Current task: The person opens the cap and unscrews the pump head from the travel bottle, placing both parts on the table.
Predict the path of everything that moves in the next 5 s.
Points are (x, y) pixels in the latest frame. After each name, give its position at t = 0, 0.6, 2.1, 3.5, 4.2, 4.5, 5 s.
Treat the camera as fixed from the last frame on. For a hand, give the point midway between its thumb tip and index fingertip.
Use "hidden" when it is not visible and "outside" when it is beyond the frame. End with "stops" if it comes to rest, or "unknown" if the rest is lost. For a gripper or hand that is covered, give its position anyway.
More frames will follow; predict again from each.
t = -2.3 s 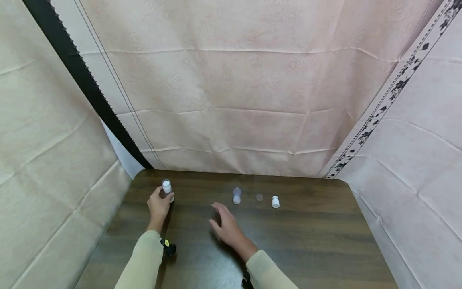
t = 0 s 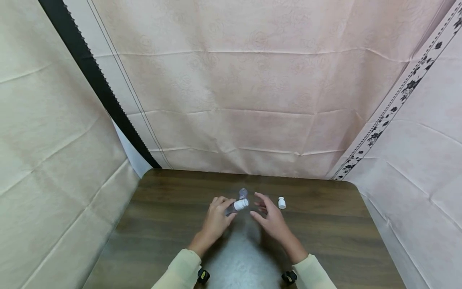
clear travel bottle: (231, 209) (242, 212) (244, 218) (233, 216) (231, 218) stops
white pump head: (241, 204) (253, 211) (255, 216) (245, 214) (242, 214) stops
clear plastic cap: (245, 203) (257, 210) (260, 216) (261, 211) stops
left hand: (235, 207) (245, 211) (247, 217) (236, 216) stops
right hand: (251, 203) (251, 209) (254, 215) (260, 210) stops

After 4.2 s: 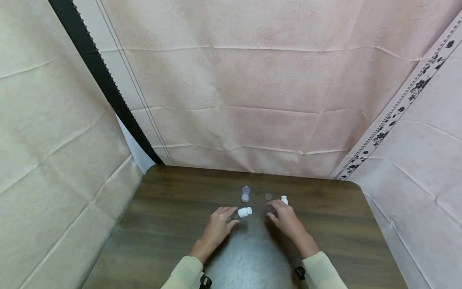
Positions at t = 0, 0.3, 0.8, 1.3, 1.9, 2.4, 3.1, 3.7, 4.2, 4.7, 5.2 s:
clear travel bottle: (233, 216) (233, 216) (232, 217) (232, 218) (232, 218) (235, 217) (246, 221) (249, 222) stops
white pump head: (245, 212) (244, 212) (243, 212) (243, 213) (244, 213) (246, 213) (257, 218) (260, 220) stops
left hand: (237, 215) (237, 215) (235, 216) (235, 217) (235, 217) (238, 217) (248, 221) stops
right hand: (265, 210) (264, 209) (262, 211) (261, 212) (264, 211) (267, 211) (259, 214) (256, 218) stops

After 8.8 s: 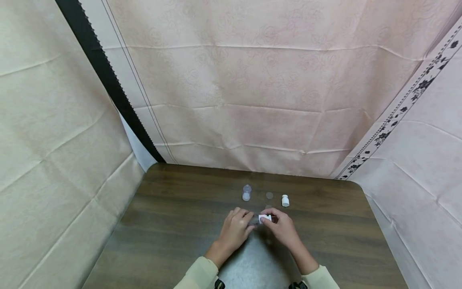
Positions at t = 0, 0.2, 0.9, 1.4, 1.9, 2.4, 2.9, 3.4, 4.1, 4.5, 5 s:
white pump head: (265, 218) (265, 218) (265, 218) (265, 218) (264, 217) (265, 217) (266, 214) (277, 211) (285, 212) stops
right hand: (259, 217) (259, 217) (260, 214) (260, 217) (258, 216) (259, 216) (262, 214) (274, 211) (284, 211) stops

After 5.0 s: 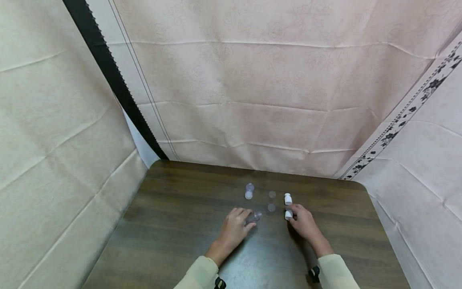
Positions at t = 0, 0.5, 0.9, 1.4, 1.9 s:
clear travel bottle: (253, 218) (253, 218) (250, 215) (247, 210) (247, 206)
left hand: (252, 218) (252, 218) (250, 215) (248, 209) (249, 206)

